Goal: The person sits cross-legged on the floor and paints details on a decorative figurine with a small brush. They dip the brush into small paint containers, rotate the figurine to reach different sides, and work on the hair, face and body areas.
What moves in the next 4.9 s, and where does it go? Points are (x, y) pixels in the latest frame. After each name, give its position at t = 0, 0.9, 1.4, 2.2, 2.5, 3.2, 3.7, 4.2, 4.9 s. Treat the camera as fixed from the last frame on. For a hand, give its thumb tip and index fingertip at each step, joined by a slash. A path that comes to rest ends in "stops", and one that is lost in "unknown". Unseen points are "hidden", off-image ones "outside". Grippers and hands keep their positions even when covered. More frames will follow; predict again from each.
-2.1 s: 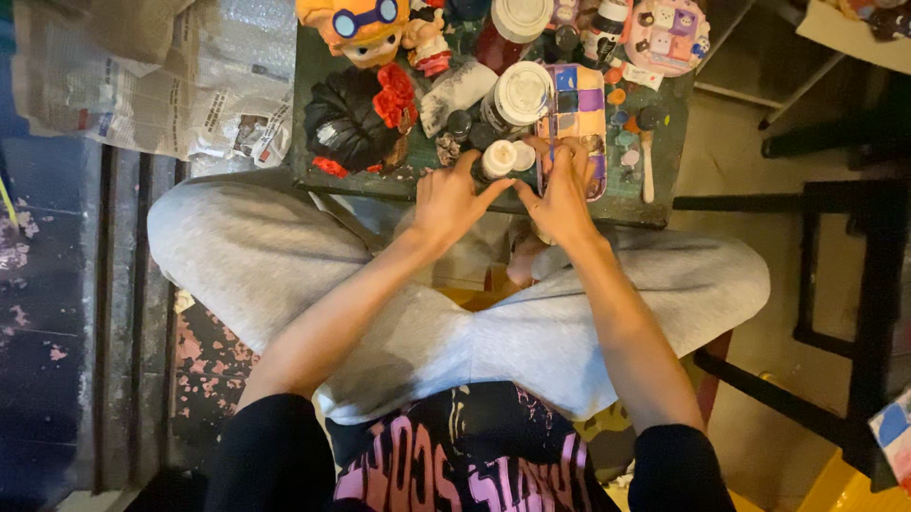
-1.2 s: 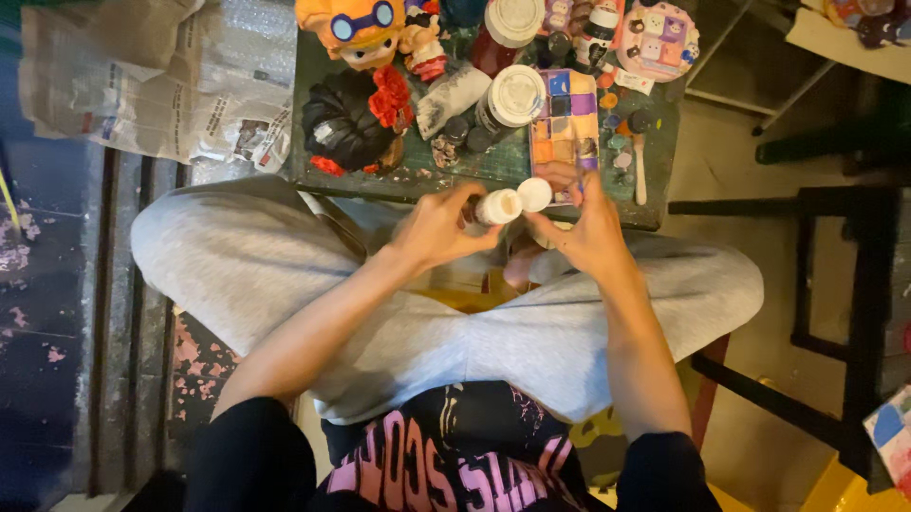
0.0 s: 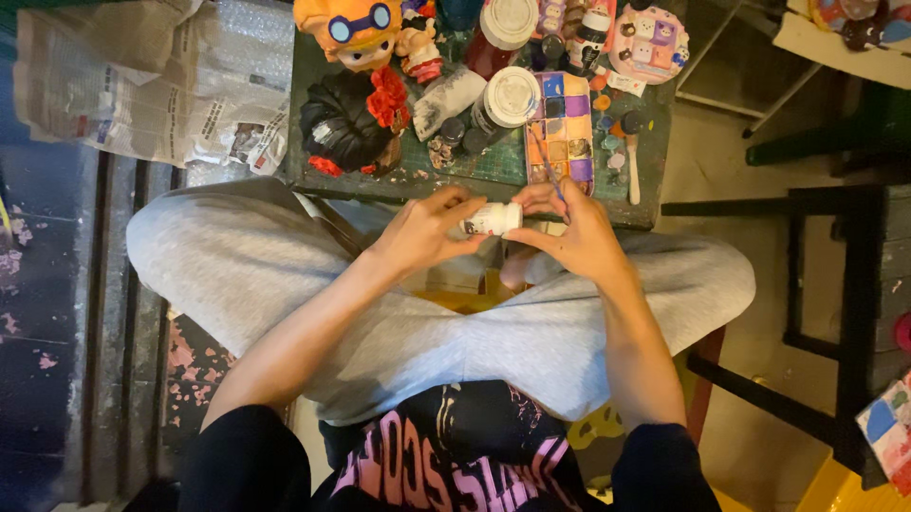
white paint bottle: (487, 219) (486, 219) (486, 226) (482, 242) (483, 230) (482, 257) (483, 248) (647, 125) (625, 186)
white bottle cap: (514, 218) (515, 218) (515, 227) (513, 236) (511, 230) (492, 251) (497, 243) (673, 116) (643, 179)
thin blue paintbrush: (549, 171) (551, 197) (551, 227) (546, 237) (546, 223) (543, 220) (537, 217) (726, 83) (675, 135)
black-haired figurine in purple dress: (354, 121) (354, 121) (354, 121) (354, 121) (354, 121) (354, 121) (354, 121) (354, 121) (362, 144)
left hand: (480, 241)/(483, 202) (482, 243)/(485, 200) (482, 247)/(489, 204) (477, 230)/(495, 244) (482, 239)/(496, 227) (495, 298)/(501, 276) (508, 276)/(507, 256) (395, 184)/(333, 89) (370, 155)/(339, 84)
right hand: (513, 231)/(538, 198) (510, 242)/(526, 205) (512, 252)/(526, 206) (513, 261)/(523, 232) (511, 252)/(517, 211) (501, 261)/(542, 247) (499, 253)/(517, 237) (648, 116)/(685, 104) (622, 172)/(662, 172)

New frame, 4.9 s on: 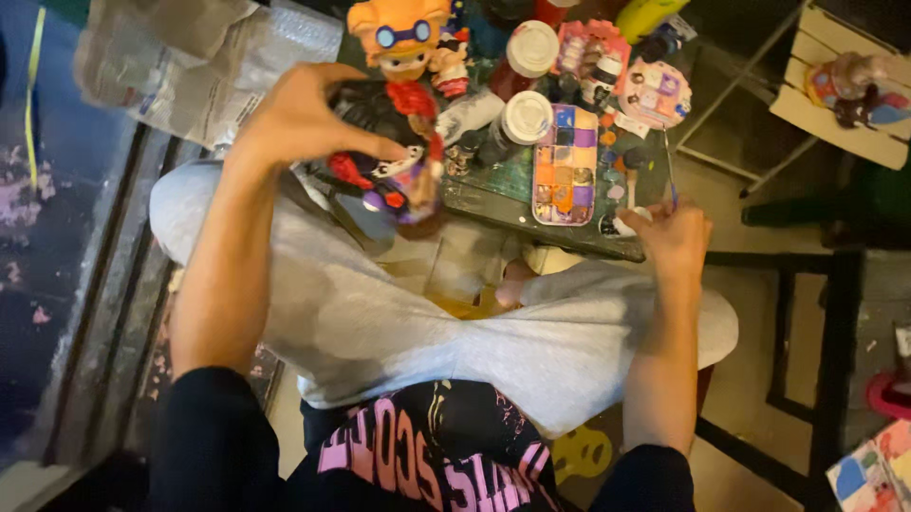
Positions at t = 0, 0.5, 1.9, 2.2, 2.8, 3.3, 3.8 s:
black-haired figurine in purple dress: (389, 146) (431, 169) (484, 151) (486, 124) (512, 125) (514, 124) (521, 120)
left hand: (395, 156)/(377, 92) (422, 155)/(429, 108) (372, 56)/(431, 95) (364, 63)/(435, 68) (399, 100)/(451, 83) (403, 86)/(428, 79) (370, 48)/(375, 105)
right hand: (621, 210)/(657, 215) (610, 205)/(645, 207) (507, 234)/(517, 199) (505, 217)/(489, 177) (534, 209)/(489, 177) (540, 211)/(472, 187) (544, 213)/(487, 187)

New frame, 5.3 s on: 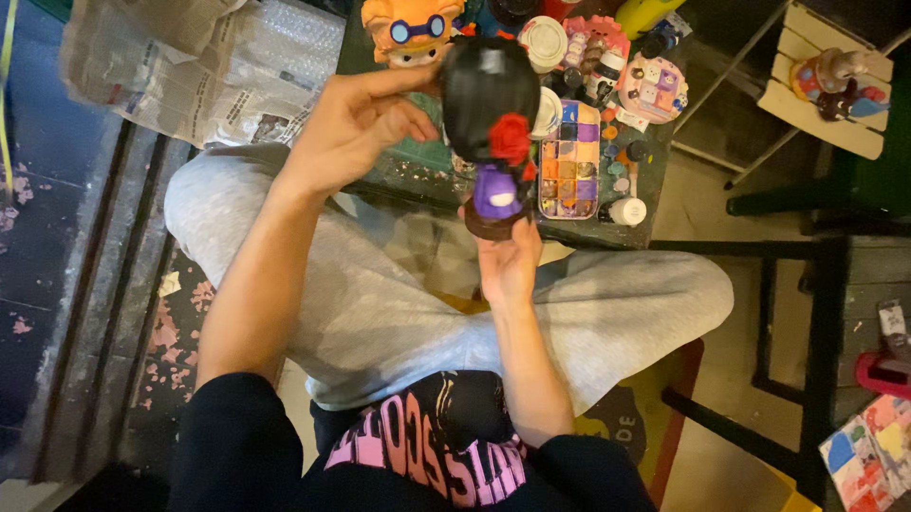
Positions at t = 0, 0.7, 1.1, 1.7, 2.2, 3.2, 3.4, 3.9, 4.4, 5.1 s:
thin blue paintbrush: hidden hidden hidden hidden (581, 285) (534, 258) (546, 257) (536, 229) (527, 244) (526, 249)
black-haired figurine in purple dress: (492, 135) (527, 135) (538, 145) (529, 150) (477, 165) (441, 166) (435, 174) (432, 195) (433, 197) (448, 215)
left hand: (411, 117)/(435, 73) (387, 62)/(429, 69) (390, 64)/(416, 69) (401, 81)/(400, 61) (443, 163)/(442, 70) (436, 139)/(437, 97) (430, 140)/(435, 119) (427, 167)/(430, 138) (431, 185)/(437, 140) (436, 200)/(456, 157)
right hand: (522, 220)/(511, 190) (548, 216)/(488, 203) (552, 225)/(492, 211) (529, 243)/(559, 229) (476, 249)/(532, 255) (448, 265)/(498, 256) (534, 274)/(516, 261) (537, 253)/(522, 249) (529, 267)/(544, 255) (481, 263)/(519, 226)

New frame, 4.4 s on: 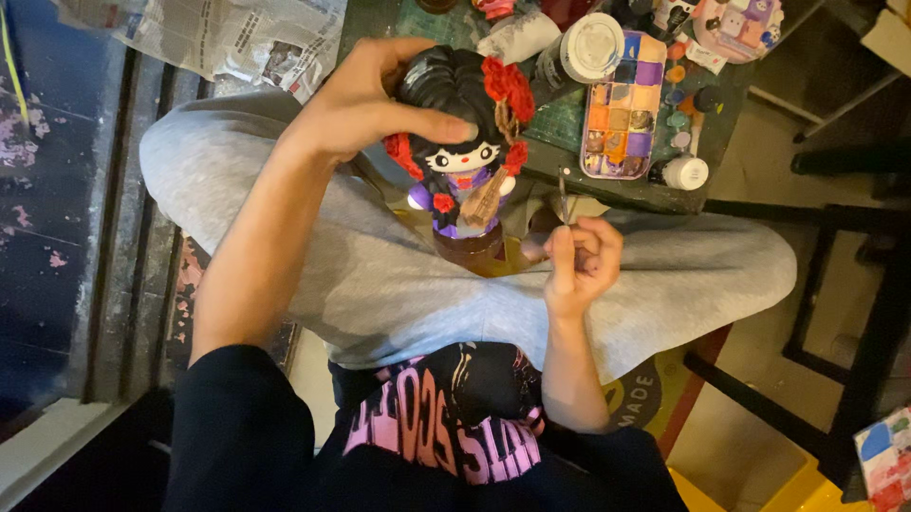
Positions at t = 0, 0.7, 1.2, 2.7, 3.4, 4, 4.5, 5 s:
thin blue paintbrush: (565, 206) (565, 218) (569, 219) (594, 207) (611, 102) (616, 130) (579, 213) (600, 216)
black-haired figurine in purple dress: (460, 154) (477, 177) (475, 176) (437, 79) (438, 56) stops
black paint bottle: hidden hidden hidden (543, 93) (544, 87) (557, 138) (524, 205) (527, 222)
black bottle cap: hidden hidden hidden (546, 88) (546, 82) (561, 133) (542, 203) (550, 226)
left hand: (458, 140)/(468, 81) (463, 160)/(490, 105) (461, 169)/(492, 97) (475, 120)/(413, 20) (477, 100)/(406, 4) (486, 149)/(441, 55) (522, 231)/(517, 205) (526, 259)/(523, 237)
right hand: (564, 233)/(583, 220) (512, 231)/(559, 190) (521, 230)/(565, 188) (567, 210)/(572, 193) (525, 92)/(553, 120) (544, 115)/(579, 141) (532, 225)/(572, 242) (539, 260)/(593, 257)

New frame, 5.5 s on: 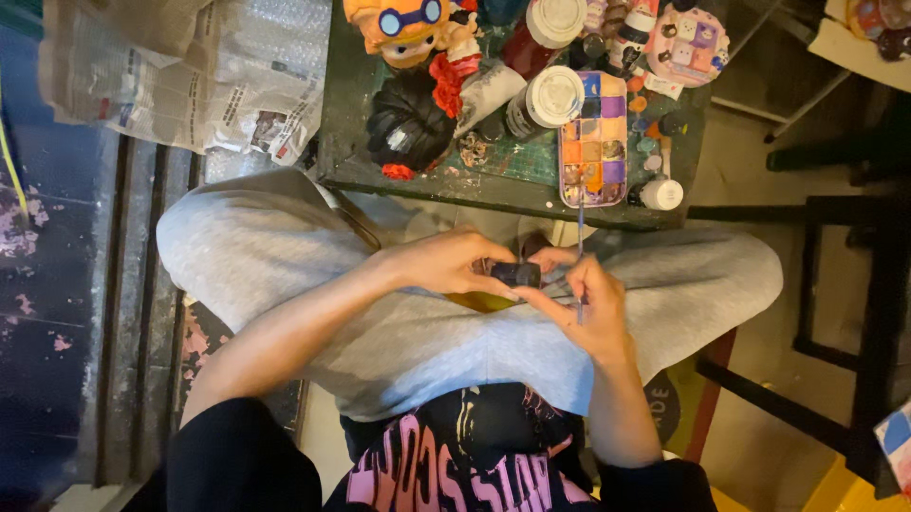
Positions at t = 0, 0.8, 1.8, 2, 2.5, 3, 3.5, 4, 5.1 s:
thin blue paintbrush: (581, 249) (577, 273) (593, 135) (599, 214) (650, 348) (584, 301) (672, 297) (599, 229) (483, 213)
black paint bottle: (505, 274) (502, 305) (514, 243) (516, 243) (521, 257) (516, 260) (513, 258) (413, 243) (245, 49)
black bottle cap: (528, 274) (518, 306) (542, 162) stops
left hand: (509, 300)/(511, 280) (488, 320)/(483, 328) (502, 263)/(526, 232) (501, 267)/(523, 231) (499, 281)/(527, 243) (496, 285)/(525, 248) (494, 283)/(521, 245) (408, 261)/(435, 224) (295, 74)/(317, 72)
right hand: (523, 291)/(578, 287) (521, 349)/(578, 327) (533, 157)/(559, 170) (581, 189)/(598, 197) (682, 386)/(624, 336) (552, 287)/(556, 286) (756, 307)/(676, 301) (672, 232)/(638, 242) (442, 180)/(434, 172)

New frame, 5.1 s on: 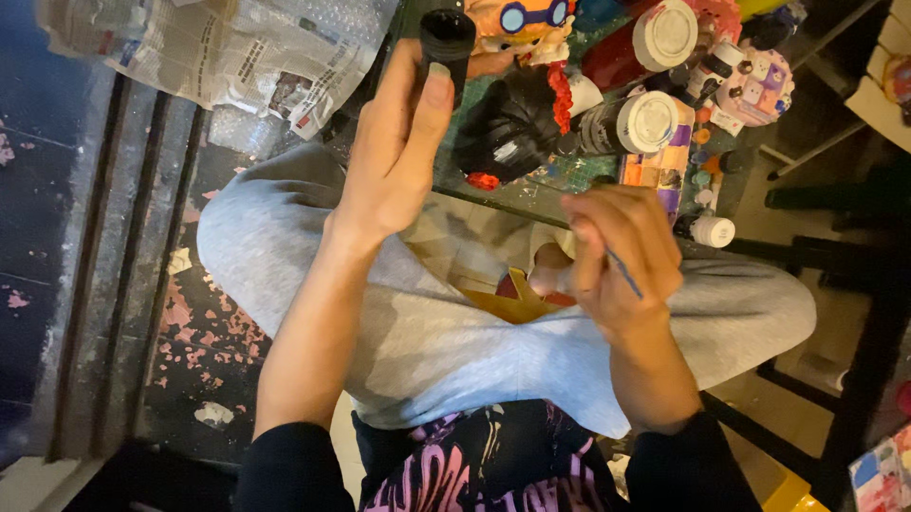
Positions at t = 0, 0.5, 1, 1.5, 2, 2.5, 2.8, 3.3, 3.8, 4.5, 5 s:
thin blue paintbrush: (609, 256) (576, 252) (545, 247) (557, 280) (556, 277) (560, 278) (543, 258) (558, 260) (551, 259) (594, 258) (638, 257)
black paint bottle: (446, 54) (452, 57) (457, 61) (464, 69) (468, 69) (474, 69) (476, 71) (477, 74) (478, 76) (493, 112) (519, 162)
left hand: (439, 75)/(444, 70) (447, 76)/(455, 67) (454, 76)/(471, 64) (462, 88)/(476, 70) (467, 86)/(471, 72) (471, 91)/(473, 66) (471, 96)/(479, 62) (474, 98)/(495, 70) (475, 98)/(490, 69) (492, 144)/(495, 77) (498, 181)/(524, 125)
right hand: (563, 212)/(561, 203) (545, 224)/(547, 214) (540, 228)/(548, 217) (540, 234)/(543, 225) (534, 230)/(542, 219) (545, 234)/(542, 222) (537, 236)/(537, 223) (549, 231)/(552, 218) (543, 240)/(545, 226) (704, 241)/(679, 239) (615, 234)/(622, 225)

